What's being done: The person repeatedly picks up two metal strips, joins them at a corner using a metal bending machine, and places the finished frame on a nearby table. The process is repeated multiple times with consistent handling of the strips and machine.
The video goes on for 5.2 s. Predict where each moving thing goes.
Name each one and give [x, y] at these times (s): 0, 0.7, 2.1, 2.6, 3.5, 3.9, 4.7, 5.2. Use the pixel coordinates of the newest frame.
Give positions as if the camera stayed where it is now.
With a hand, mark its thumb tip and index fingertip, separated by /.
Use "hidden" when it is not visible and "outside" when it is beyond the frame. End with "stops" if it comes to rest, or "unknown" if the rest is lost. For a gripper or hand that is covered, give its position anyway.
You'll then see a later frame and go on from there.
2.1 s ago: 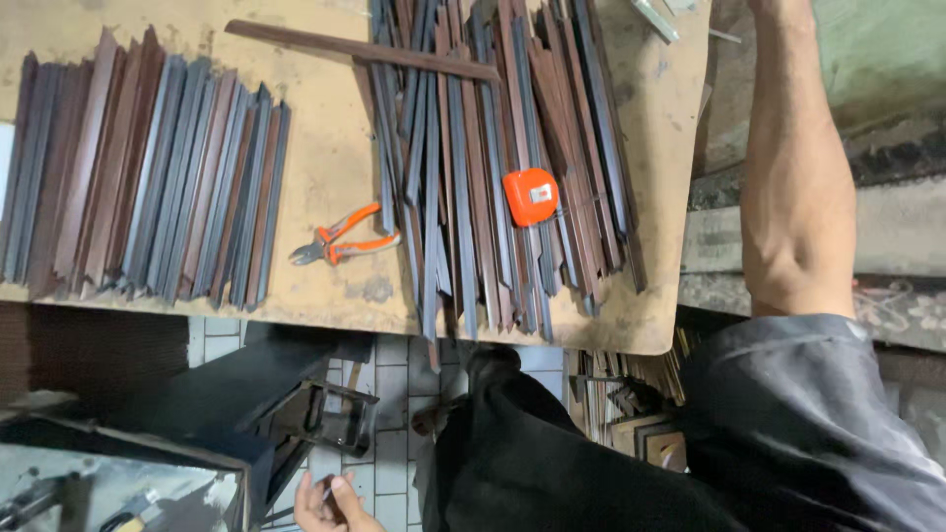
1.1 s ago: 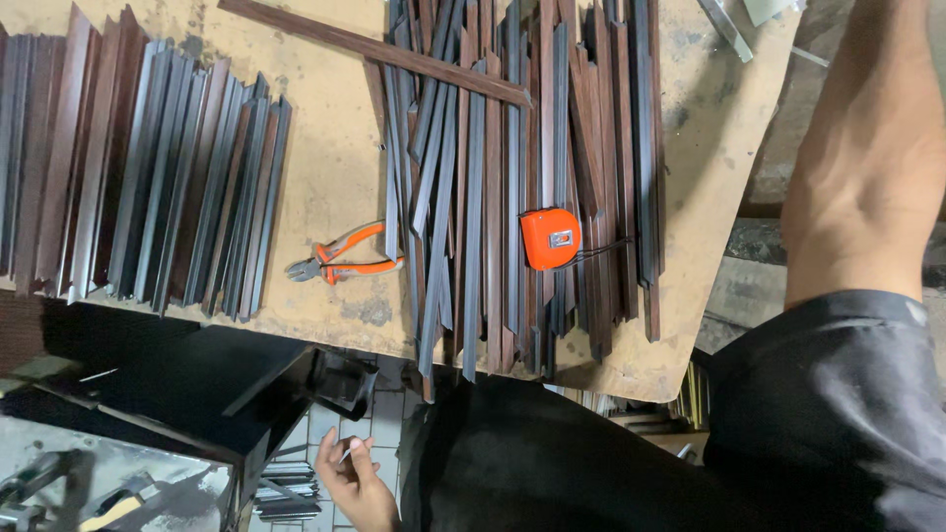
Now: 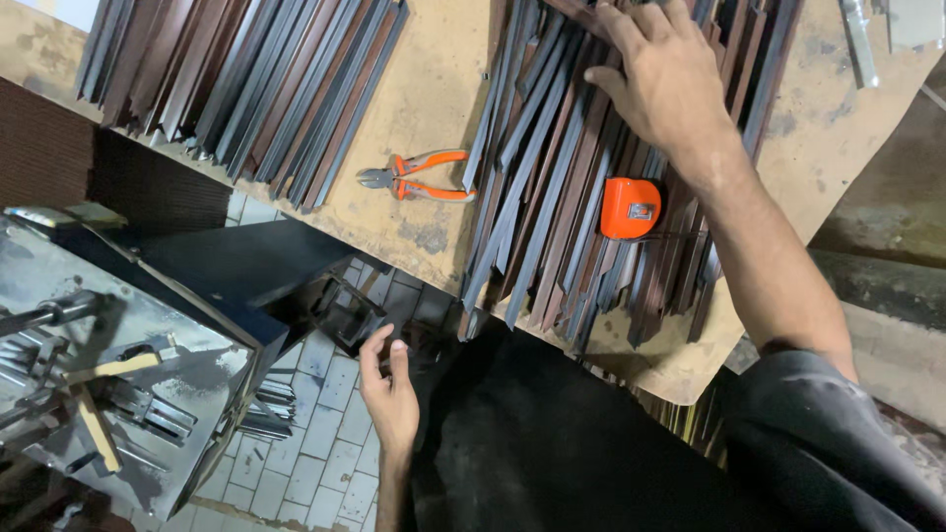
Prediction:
long brown frame strip: [573, 12] [599, 35] [254, 276] [172, 368] [197, 332] [178, 396] [220, 363] [228, 347]
short brown frame strip: hidden hidden [93, 421] [112, 445] [133, 430] [102, 483] [136, 469] [141, 456]
left hand: [396, 342]/[387, 326] [342, 189]/[310, 165] [208, 465]/[194, 456] [181, 494]/[174, 491] [173, 470]/[145, 462] [270, 476]/[245, 448] [169, 467]/[144, 462] [180, 453]/[150, 451]
right hand: [604, 70]/[619, 14] [658, 103]/[647, 104] [335, 287]/[311, 273] [266, 376]/[243, 361] [270, 332]/[250, 315] [259, 388]/[266, 363] [255, 343]/[211, 347] [240, 331]/[211, 326]

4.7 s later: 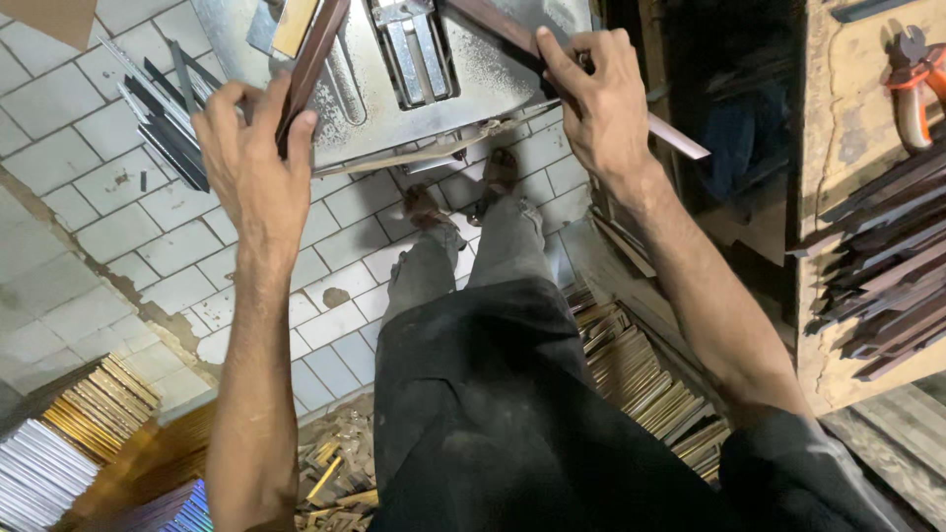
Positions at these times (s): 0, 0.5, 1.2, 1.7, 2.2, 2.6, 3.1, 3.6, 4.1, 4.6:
long brown frame strip: [562, 68] [573, 66] [577, 66] [576, 61] [574, 56] [560, 53] [544, 37] [548, 41] [551, 64] outside
short brown frame strip: [301, 86] [294, 75] [293, 73] [290, 80] [299, 63] [299, 49] [301, 38] [306, 39] [417, 63] outside
left hand: [303, 121]/[280, 84] [304, 115]/[278, 76] [306, 93]/[275, 72] [308, 91]/[263, 59] [312, 86]/[297, 54] [336, 37]/[327, 27] [335, 28]/[330, 25] [335, 33]/[328, 32] [314, 89]/[296, 55] [785, 80]/[822, 18]
right hand: [558, 83]/[542, 39] [547, 53]/[540, 15] [529, 38]/[529, 13] unknown

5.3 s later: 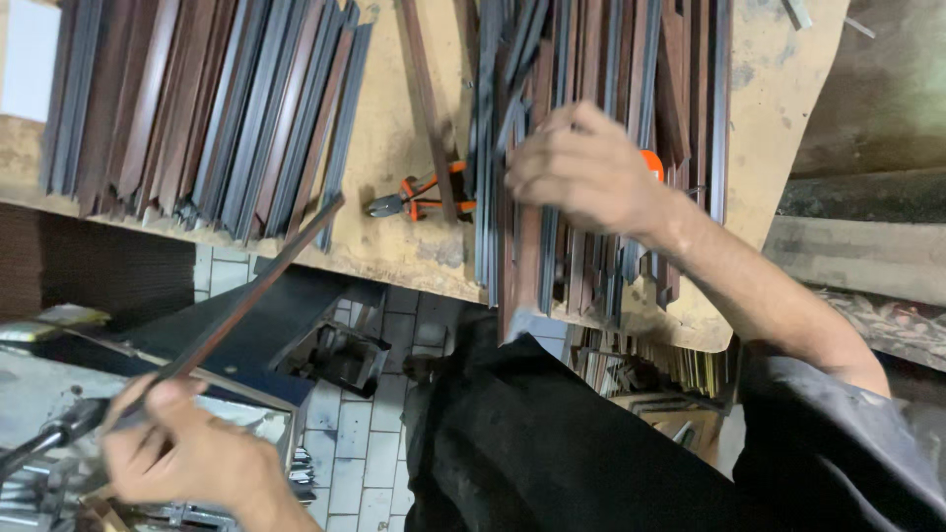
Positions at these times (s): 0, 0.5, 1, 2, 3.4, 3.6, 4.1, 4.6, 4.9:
short brown frame strip: [236, 307] [315, 526] outside outside outside outside outside outside outside
long brown frame strip: [523, 222] [433, 307] [376, 480] [365, 425] [383, 447] [355, 481] [307, 469] [244, 411] [246, 396]
left hand: [162, 379]/[165, 372] [278, 507]/[311, 469] outside outside outside outside outside [187, 525]/[152, 527] [172, 518]/outside
right hand: [522, 191]/[523, 192] [426, 278]/[410, 258] [395, 477]/[355, 477] [389, 433]/[392, 431] [397, 458]/[382, 437] [378, 486]/[361, 481] [324, 472]/[290, 470] [239, 417]/[211, 423] [234, 404]/[207, 405]

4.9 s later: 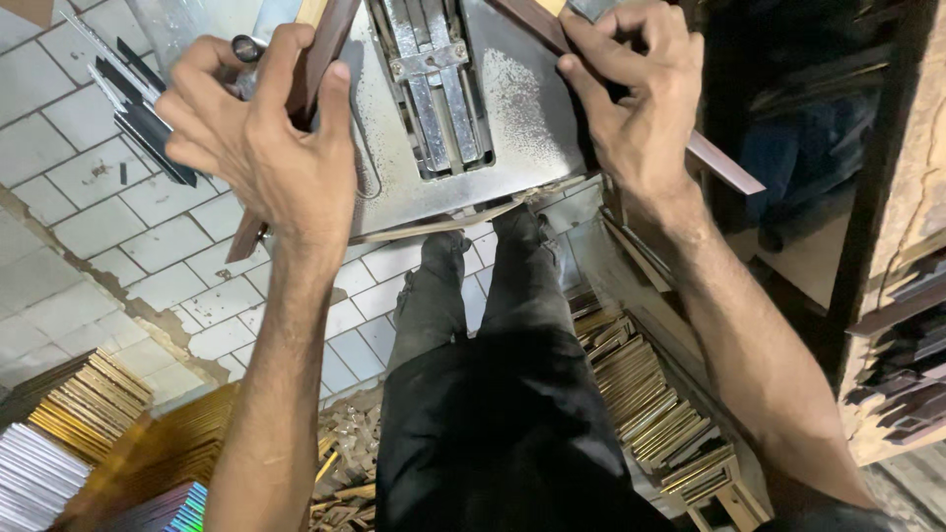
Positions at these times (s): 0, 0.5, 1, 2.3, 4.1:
long brown frame strip: outside outside outside outside [799, 197]
short brown frame strip: [296, 111] [300, 114] [299, 109] [283, 56] [352, 407]
long brown frame strip: [613, 81] [611, 82] [606, 76] [574, 54] [266, 176]
left hand: [351, 73]/[309, 40] [369, 42]/[324, 3] [365, 33]/outside [348, 22]/outside [237, 308]/[228, 268]
right hand: [568, 65]/[573, 27] [561, 59]/[569, 25] [527, 36]/outside [610, 122]/[643, 31] outside

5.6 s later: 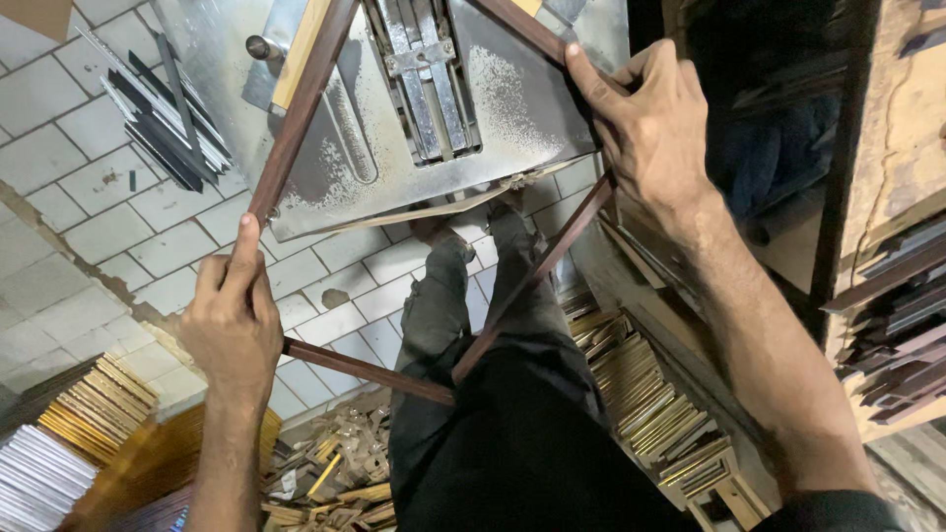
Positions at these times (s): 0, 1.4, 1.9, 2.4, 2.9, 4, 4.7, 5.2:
long brown frame strip: [547, 263] [560, 251] [559, 257] [553, 260] [554, 262] [294, 121] [294, 184] [309, 182]
short brown frame strip: [569, 56] [565, 56] [553, 42] [547, 39] [547, 30] [261, 334] [286, 388] [336, 396]
short brown frame strip: [340, 364] [325, 352] [328, 358] [329, 362] [335, 361] [539, 88] [539, 125] [554, 97]
long brown frame strip: [291, 133] [289, 145] [285, 141] [286, 143] [289, 145] [479, 317] [515, 331] [548, 305]
left hand: [258, 259]/[249, 222] [345, 63]/[322, 24] [351, 43]/[327, 9] [354, 39]/[327, 4] [366, 50]/[319, 4] [346, 390]/[361, 378] outside unknown
right hand: [595, 107]/[573, 53] [504, 33]/[503, 15] [485, 17]/outside [480, 8]/outside [489, 11]/outside [329, 107]/[319, 62] [477, 350]/[468, 350] [534, 98]/[530, 61]

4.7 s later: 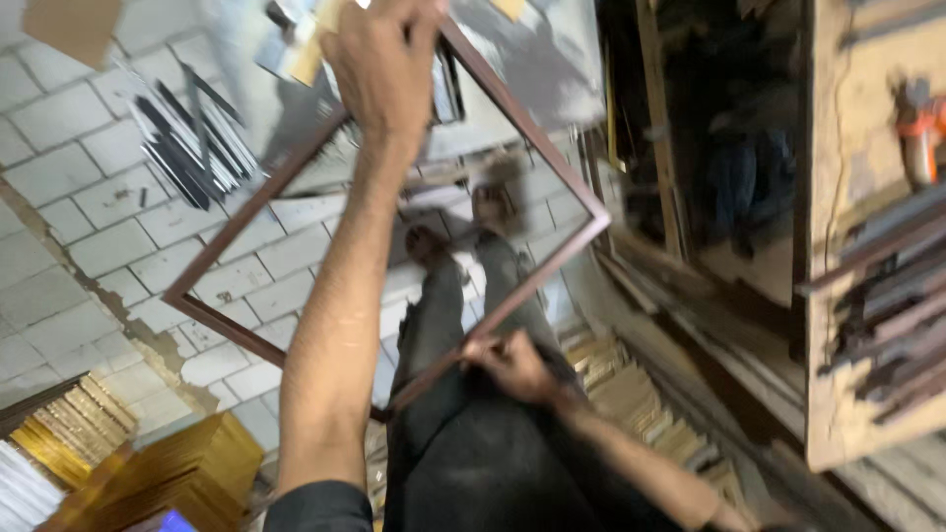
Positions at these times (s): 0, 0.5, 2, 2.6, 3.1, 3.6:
long brown frame strip: [296, 160] [309, 157] [291, 124] [301, 136] [306, 91] [255, 122]
short brown frame strip: [270, 355] [319, 366] [321, 328] [320, 328] [352, 307] [292, 336]
short brown frame strip: [520, 115] [534, 90] [525, 33] [516, 33] [517, 2] [489, 38]
long brown frame strip: [500, 313] [531, 287] [538, 240] [532, 236] [531, 226] [492, 259]
right hand: [464, 339]/[456, 343] [516, 93]/[512, 57] [492, 28]/outside [500, 35]/[489, 1] outside [558, 136]/[621, 65]

